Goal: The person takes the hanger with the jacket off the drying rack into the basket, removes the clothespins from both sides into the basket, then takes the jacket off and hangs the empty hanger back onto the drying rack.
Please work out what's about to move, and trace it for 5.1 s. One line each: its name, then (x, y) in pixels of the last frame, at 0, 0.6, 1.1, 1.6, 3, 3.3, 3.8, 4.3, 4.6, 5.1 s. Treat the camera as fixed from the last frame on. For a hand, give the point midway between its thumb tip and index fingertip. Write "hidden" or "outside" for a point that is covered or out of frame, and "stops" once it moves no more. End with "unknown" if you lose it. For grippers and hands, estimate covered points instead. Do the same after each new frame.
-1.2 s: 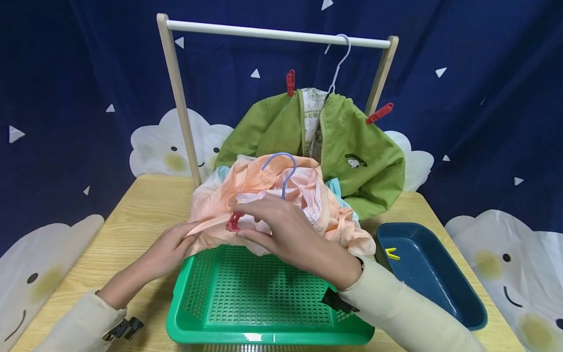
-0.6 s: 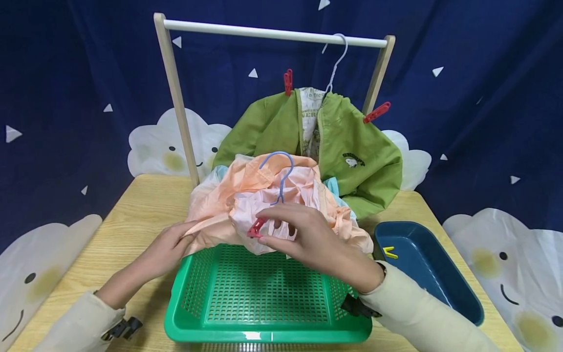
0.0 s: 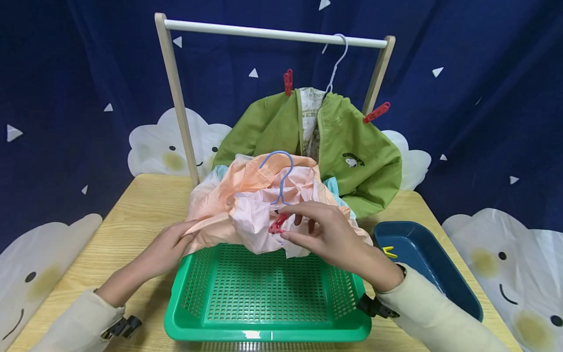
red clothespin: (278, 224) (296, 225) (312, 221) (332, 221) (382, 229) (391, 231) (398, 238) (398, 246) (399, 259) (399, 264)
right hand: (282, 225) (305, 224) (322, 222) (344, 220) (394, 225) (400, 227) (409, 237) (407, 247) (406, 260) (405, 267)

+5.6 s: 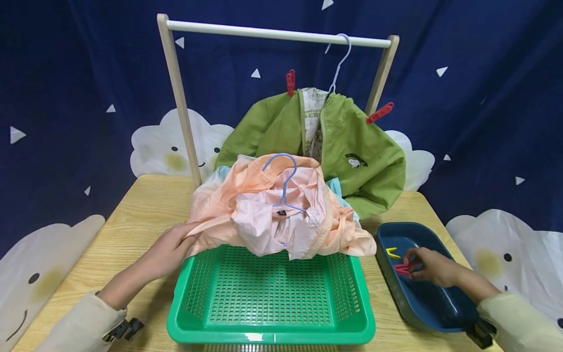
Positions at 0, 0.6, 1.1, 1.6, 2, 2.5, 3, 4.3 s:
blue wire hanger: (284, 204) (284, 205) (284, 207) (285, 204) (287, 202) (284, 175) (289, 171) (265, 171)
left hand: (208, 228) (213, 226) (214, 227) (221, 227) (220, 228) (214, 213) (217, 205) (187, 199)
right hand: (410, 272) (407, 270) (405, 258) (388, 241) (364, 229) (343, 197) (321, 190) (364, 195)

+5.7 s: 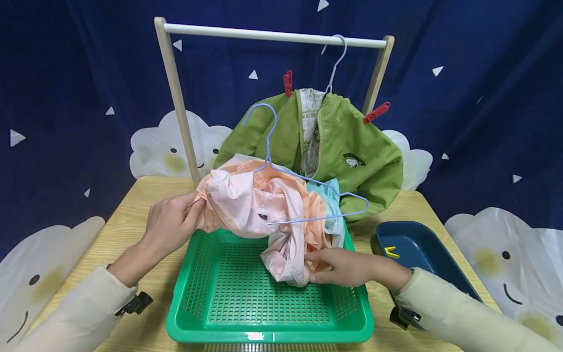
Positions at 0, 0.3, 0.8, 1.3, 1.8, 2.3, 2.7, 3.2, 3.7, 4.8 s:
peach and light blue jacket: (277, 208) (278, 208) (278, 209) (278, 209) (277, 211) (278, 213) (277, 210) (276, 207) (276, 207) (265, 231)
blue wire hanger: (274, 183) (274, 183) (277, 191) (283, 195) (290, 204) (280, 208) (285, 201) (311, 195) (339, 170) (325, 171)
left hand: (201, 208) (201, 209) (202, 211) (205, 213) (216, 205) (231, 193) (210, 186) (184, 186) (201, 180) (269, 283)
right hand: (307, 267) (310, 262) (328, 210) (330, 203) (331, 221) (326, 227) (331, 225) (359, 221) (376, 206) (364, 206)

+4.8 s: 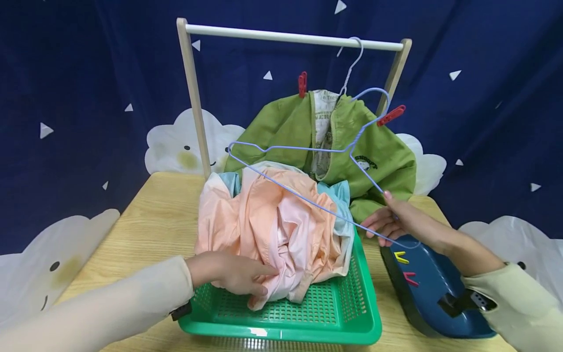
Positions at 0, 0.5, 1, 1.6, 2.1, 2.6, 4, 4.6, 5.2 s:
blue wire hanger: (337, 173) (332, 178) (326, 169) (320, 150) (301, 129) (286, 110) (272, 109) stops
left hand: (277, 281) (274, 281) (268, 263) (260, 239) (252, 229) (252, 225) (251, 222) (229, 187) (230, 185)
right hand: (375, 210) (372, 211) (367, 201) (357, 181) (343, 159) (326, 139) (310, 142) (324, 165) (335, 185)

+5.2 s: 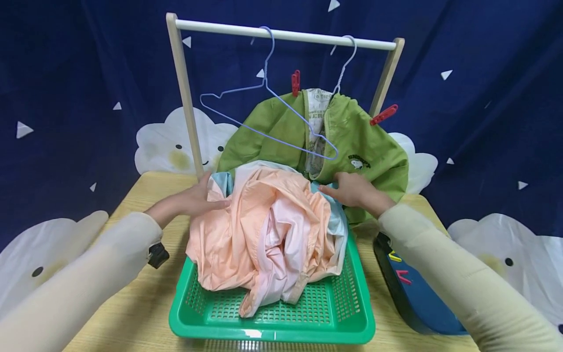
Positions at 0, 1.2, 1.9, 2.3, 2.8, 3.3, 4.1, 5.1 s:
peach and light blue jacket: (268, 232) (267, 228) (272, 239) (271, 245) stops
left hand: (223, 185) (232, 179) (264, 254) (267, 284) (270, 287) (272, 286) (274, 286) (266, 258)
right hand: (329, 184) (322, 191) (289, 260) (282, 285) (279, 284) (280, 288) (281, 292) (289, 251)

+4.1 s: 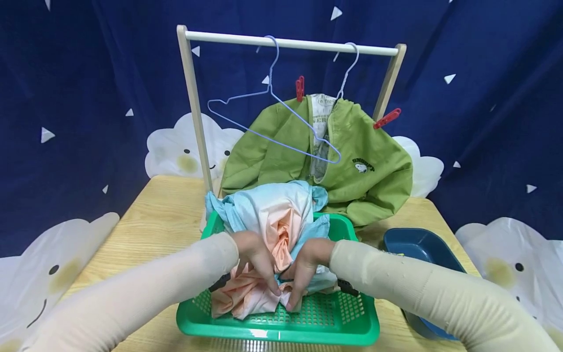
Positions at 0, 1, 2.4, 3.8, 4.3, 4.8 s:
peach and light blue jacket: (274, 245) (275, 248) (276, 247) (273, 256) (274, 257) (273, 271)
left hand: (278, 288) (271, 259) (254, 188) unknown
right hand: (285, 293) (293, 252) (300, 191) (292, 261) (283, 245) (282, 274)

